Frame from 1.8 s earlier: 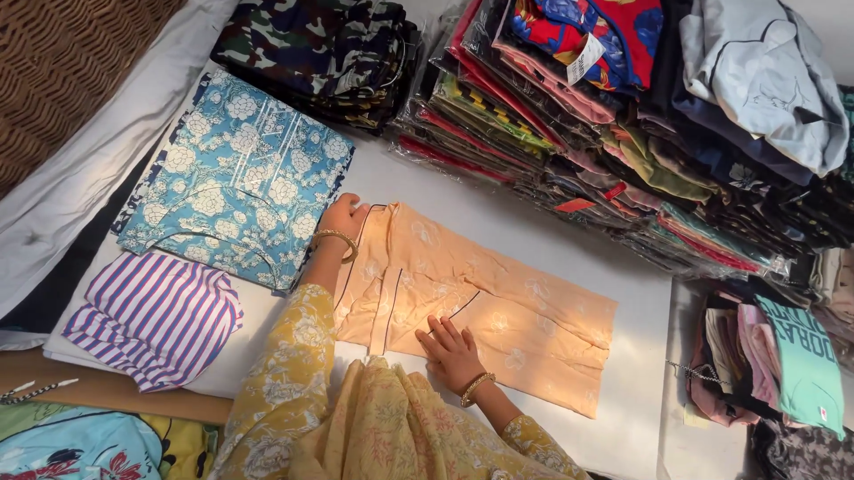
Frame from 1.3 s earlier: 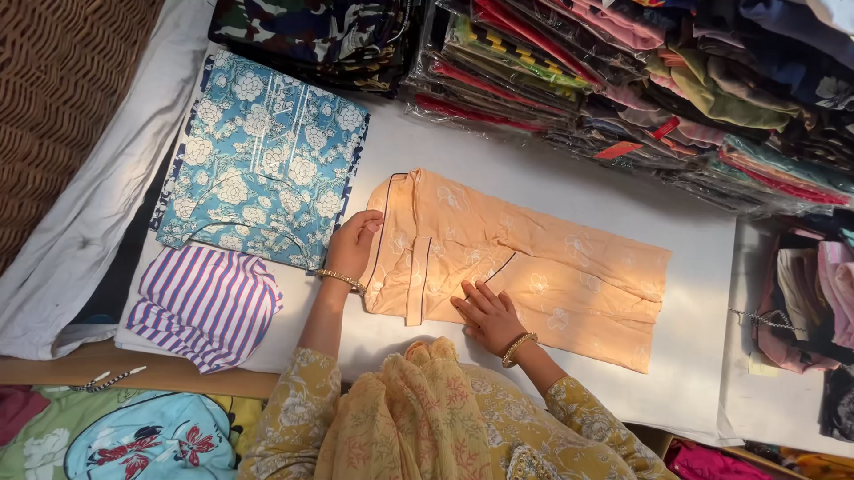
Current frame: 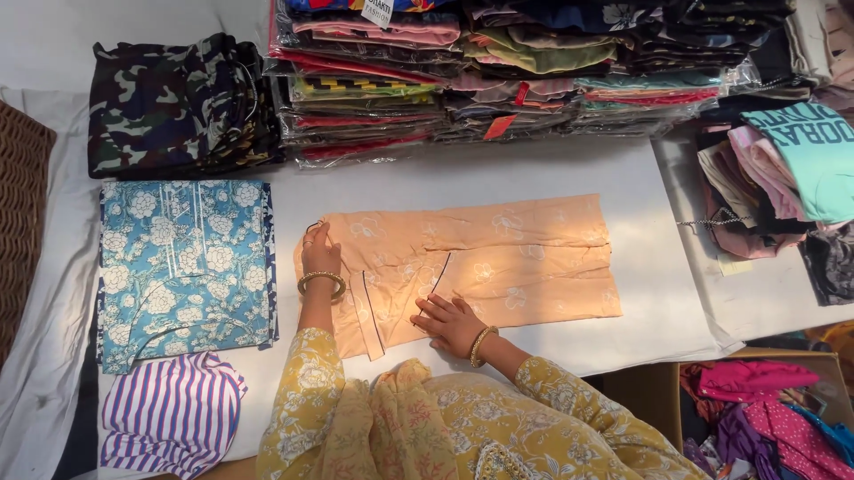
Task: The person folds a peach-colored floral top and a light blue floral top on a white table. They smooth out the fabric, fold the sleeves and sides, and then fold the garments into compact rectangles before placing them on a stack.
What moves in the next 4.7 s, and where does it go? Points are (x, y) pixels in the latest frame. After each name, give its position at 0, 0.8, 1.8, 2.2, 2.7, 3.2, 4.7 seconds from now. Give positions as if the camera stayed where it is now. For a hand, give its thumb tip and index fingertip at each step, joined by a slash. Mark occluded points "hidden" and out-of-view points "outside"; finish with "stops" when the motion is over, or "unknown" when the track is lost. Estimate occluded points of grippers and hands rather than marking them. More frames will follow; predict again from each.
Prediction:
peach floral top: (460, 271) (476, 270) (457, 269) (437, 271) (417, 267) (412, 267) (366, 283)
left hand: (342, 247)/(331, 224) (407, 292)/(424, 262) (576, 323)/(604, 313) (605, 311)/(602, 306) (517, 327)/(514, 318) (523, 318)/(517, 313) (332, 335)/(322, 343)
right hand: (436, 344)/(415, 317) (512, 302)/(504, 288) (587, 205)/(600, 186) (583, 211)/(587, 207) (519, 198)/(520, 199) (547, 206)/(527, 202) (316, 221)/(308, 210)

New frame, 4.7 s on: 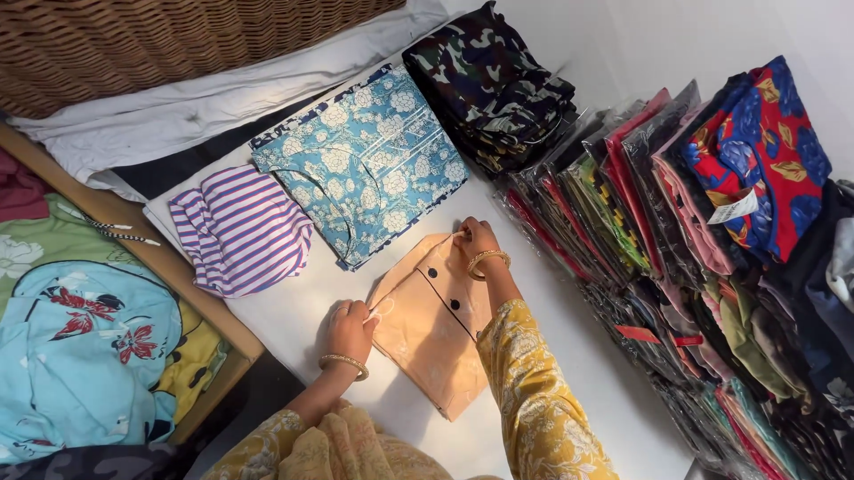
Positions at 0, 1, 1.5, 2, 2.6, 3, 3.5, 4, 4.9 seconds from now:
peach floral top: (434, 320) (567, 382) (513, 395) (498, 400) (489, 398) (482, 395) (483, 387) (488, 383) (494, 384)
left hand: (375, 320)/(364, 317) (595, 375)/(608, 373) (467, 437)/(473, 440) (463, 397)/(478, 388) (559, 327)/(555, 329) (511, 348)/(512, 325) (446, 395)/(445, 380) (445, 390)/(445, 381) (450, 398)/(453, 385)
right hand: (456, 240)/(462, 228) outside outside outside (518, 475)/(540, 453) outside/(553, 465) outside outside outside

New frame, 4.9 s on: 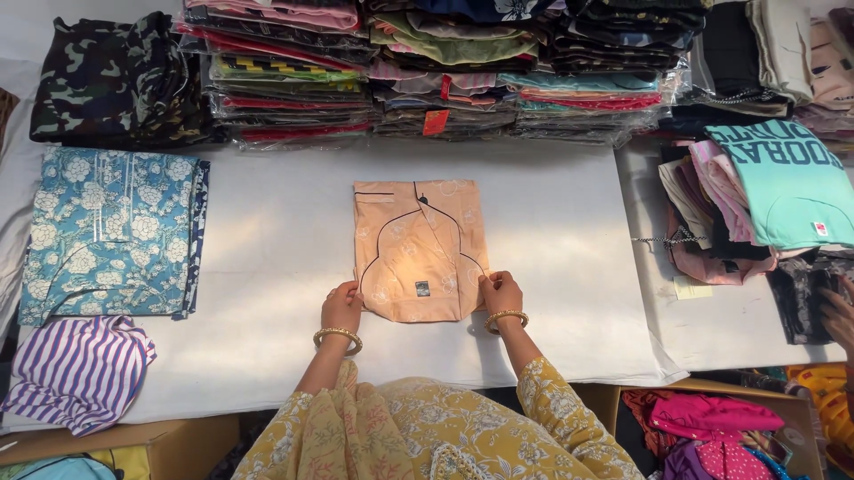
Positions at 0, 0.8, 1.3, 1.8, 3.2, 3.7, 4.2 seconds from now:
peach floral top: (420, 251) (421, 253) (417, 247) (121, 278) outside (20, 208) (20, 208)
light blue floral top: (60, 469) (60, 469) (60, 469) (60, 469) (60, 469) (24, 463) outside
left hand: (360, 295)/(356, 285) (360, 291)/(349, 288) (365, 281)/(361, 279) (30, 251)/(33, 250) (80, 256)/(35, 238) unknown
right hand: (485, 277)/(491, 282) (488, 281)/(496, 278) (486, 265)/(486, 267) (250, 198)/(252, 202) (201, 289)/(201, 292) (397, 255)/(392, 258) (387, 266)/(381, 270)

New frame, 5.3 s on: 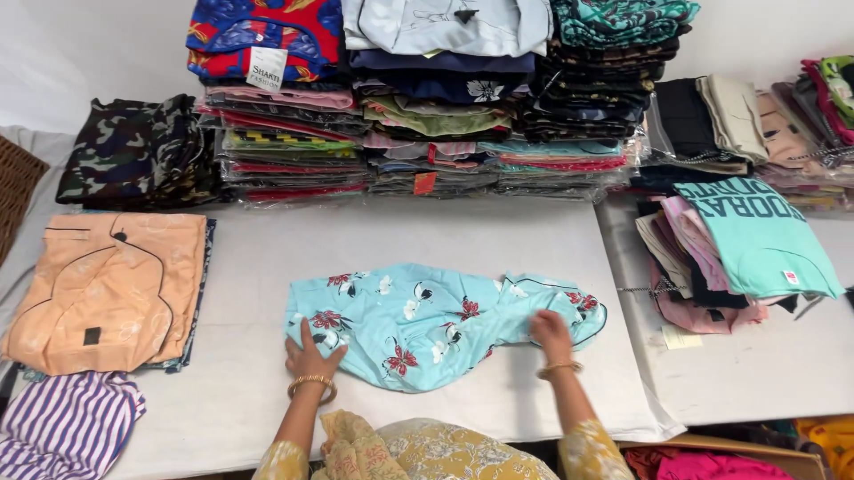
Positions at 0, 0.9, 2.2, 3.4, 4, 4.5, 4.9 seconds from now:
light blue floral top: (427, 324) (357, 313) (354, 286) (374, 358) (382, 292) (322, 303) (334, 335)
left hand: (347, 350)/(310, 317) (194, 247)/(170, 226) (291, 326)/(304, 314) unknown
right hand: (534, 320)/(535, 314) (535, 274)/(529, 273) (422, 361)/(417, 351) (621, 343)/(610, 342) (468, 279)/(470, 242) (462, 302)/(459, 295) (487, 277)/(486, 271)

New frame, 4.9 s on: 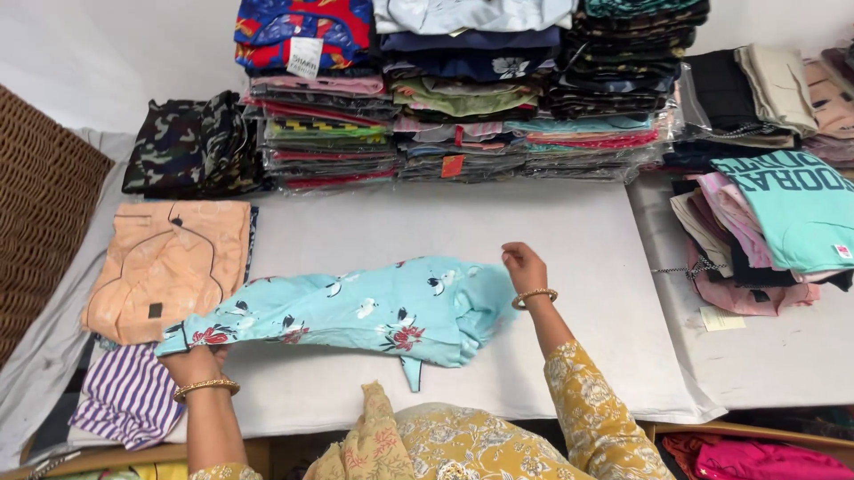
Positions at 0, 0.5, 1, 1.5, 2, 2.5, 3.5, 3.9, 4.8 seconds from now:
light blue floral top: (360, 313) (362, 310) (402, 280) (440, 139) (406, 280) (410, 296) (416, 292) (420, 327) (418, 354)
left hand: (200, 329)/(182, 324) (200, 347)/(196, 334) (265, 233)/(263, 222) (281, 243)/(264, 216) (320, 404)/(321, 385) (308, 419)/(310, 408) (308, 356)/(294, 357) (303, 431)/(294, 425) (286, 368)/(279, 352)
right hand: (506, 254)/(505, 248) (461, 320)/(468, 318) (539, 232)/(534, 211) (701, 198)/(697, 179) (554, 358)/(547, 359) (563, 372)/(556, 368) (530, 362)/(552, 347) (559, 449)/(565, 432) (567, 355)/(565, 342)

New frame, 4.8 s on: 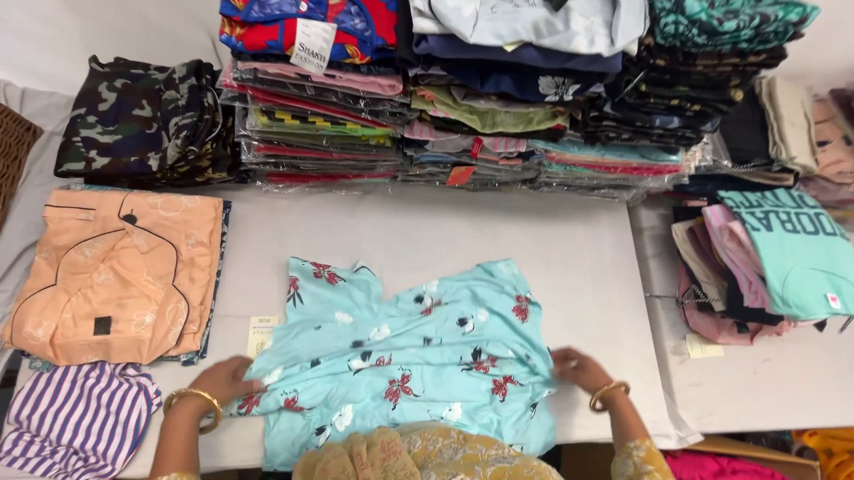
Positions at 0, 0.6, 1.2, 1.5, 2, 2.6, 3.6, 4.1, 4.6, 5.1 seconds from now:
light blue floral top: (403, 363) (395, 357) (391, 367) (396, 365) (395, 361) (405, 318) (409, 297) (398, 303) (408, 306) (388, 310)
left hand: (258, 378)/(249, 358) (277, 280)/(270, 281) (252, 370)/(253, 364) (241, 367)/(240, 361) (247, 353)/(246, 355) (275, 210)/(271, 204) (331, 235)/(303, 203) (306, 286)/(289, 262) (305, 243)/(308, 225) (356, 316)/(352, 280)
right hand: (554, 366)/(552, 352) (531, 280)/(532, 280) (554, 339)/(547, 334) (566, 344)/(563, 335) (564, 352)/(564, 341) (579, 240)/(585, 236) (524, 210)/(548, 195) (512, 286)/(517, 266) (533, 349)/(558, 309) (523, 350)/(545, 311)

